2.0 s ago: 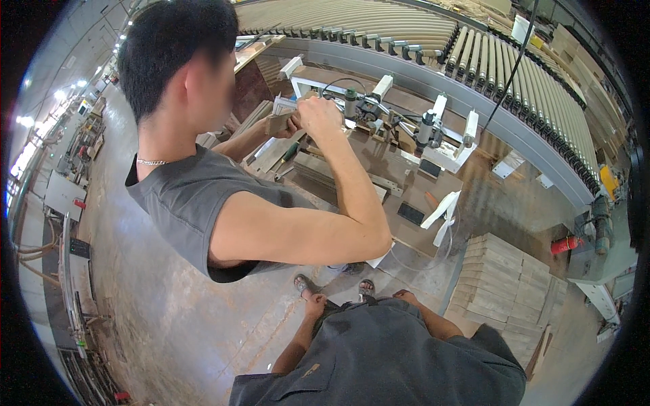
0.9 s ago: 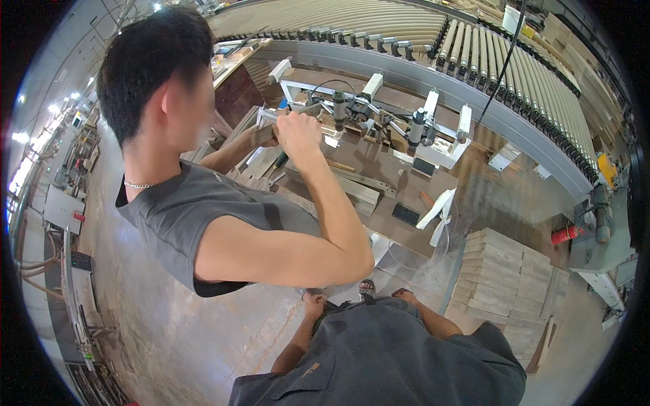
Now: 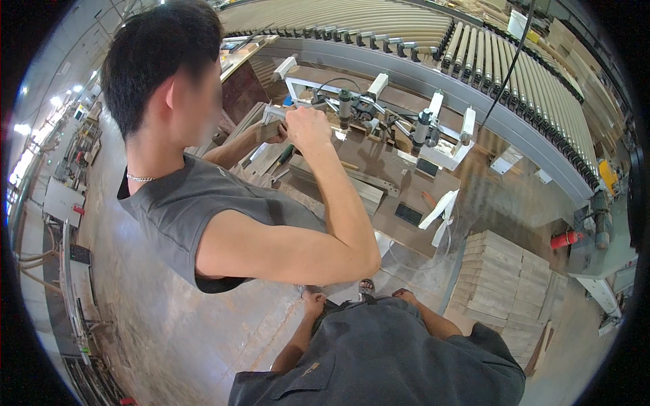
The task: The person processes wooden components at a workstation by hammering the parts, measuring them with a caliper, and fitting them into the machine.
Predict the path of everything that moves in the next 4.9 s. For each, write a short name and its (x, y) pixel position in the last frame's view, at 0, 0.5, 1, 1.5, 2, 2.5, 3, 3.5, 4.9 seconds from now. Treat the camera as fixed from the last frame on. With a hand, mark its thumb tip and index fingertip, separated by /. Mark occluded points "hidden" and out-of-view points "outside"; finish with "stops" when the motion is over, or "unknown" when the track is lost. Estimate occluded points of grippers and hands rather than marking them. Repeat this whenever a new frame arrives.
left hand: (325, 295)/(323, 295) (326, 295)/(325, 295) (325, 295)/(323, 296) (326, 294)/(324, 294) (325, 295)/(324, 295) (324, 296)/(322, 296) (324, 295)/(323, 296) (326, 295)/(324, 295) (278, 208)/(277, 204)

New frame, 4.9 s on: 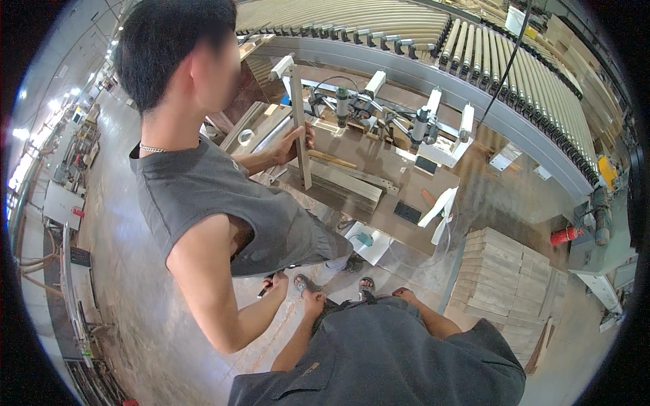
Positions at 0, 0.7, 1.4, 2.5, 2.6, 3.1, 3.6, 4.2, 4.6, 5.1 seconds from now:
left hand: (278, 208)/(276, 203) (338, 290)/(339, 287) (367, 361)/(385, 340) (334, 376)/(348, 350) (337, 374)/(349, 347) (315, 364)/(332, 352) (288, 388)/(290, 361) (286, 387)/(295, 363) (291, 386)/(307, 360) (295, 383)/(312, 356)
right hand: (392, 295)/(391, 295) (396, 298)/(397, 295) (395, 296)/(395, 297) (389, 301)/(390, 300) (392, 305)/(392, 302) (396, 301)/(396, 304) (387, 319)/(386, 319) (366, 334)/(363, 331) (370, 333)/(370, 331) (375, 329)/(373, 327)

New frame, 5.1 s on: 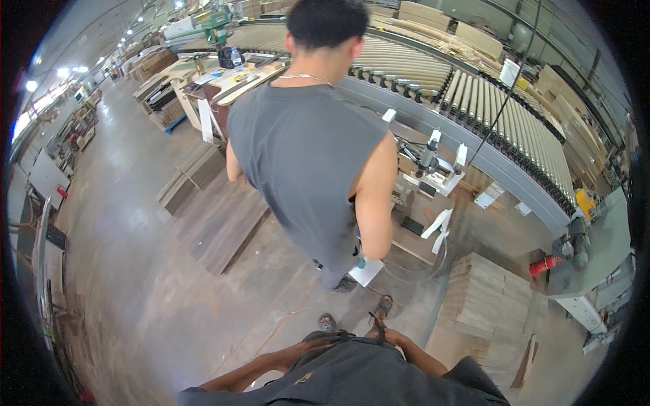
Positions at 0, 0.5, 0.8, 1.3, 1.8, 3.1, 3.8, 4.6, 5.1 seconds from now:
right hand: (376, 335)/(373, 335) (362, 345)/(360, 345) (369, 352)/(365, 351) (365, 339)/(362, 342) (359, 342)/(359, 341) (394, 350)/(388, 347) (392, 339)/(396, 332) (398, 363)/(398, 343) (386, 368)/(383, 350)

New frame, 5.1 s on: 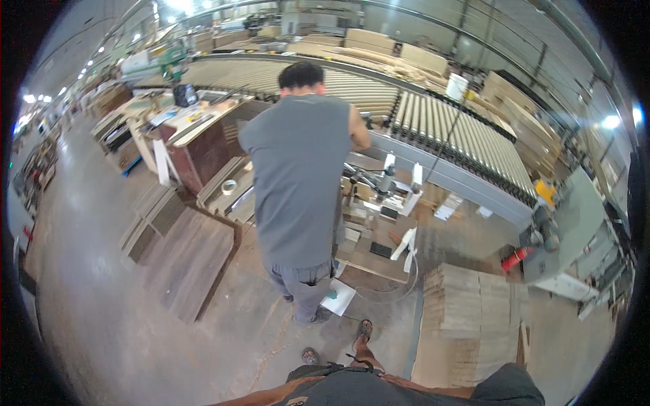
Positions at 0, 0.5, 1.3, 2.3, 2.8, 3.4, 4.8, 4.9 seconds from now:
left hand: (313, 282)/(308, 260) (321, 348)/(316, 331) (355, 370)/(352, 359) (387, 359)/(383, 350) (391, 357)/(387, 348) (390, 357)/(388, 347) (464, 269)/(450, 248) (520, 262)/(509, 217)
right hand: (384, 388)/(375, 373) (388, 385)/(375, 377) (418, 347)/(402, 330) (447, 332)/(428, 318) stops

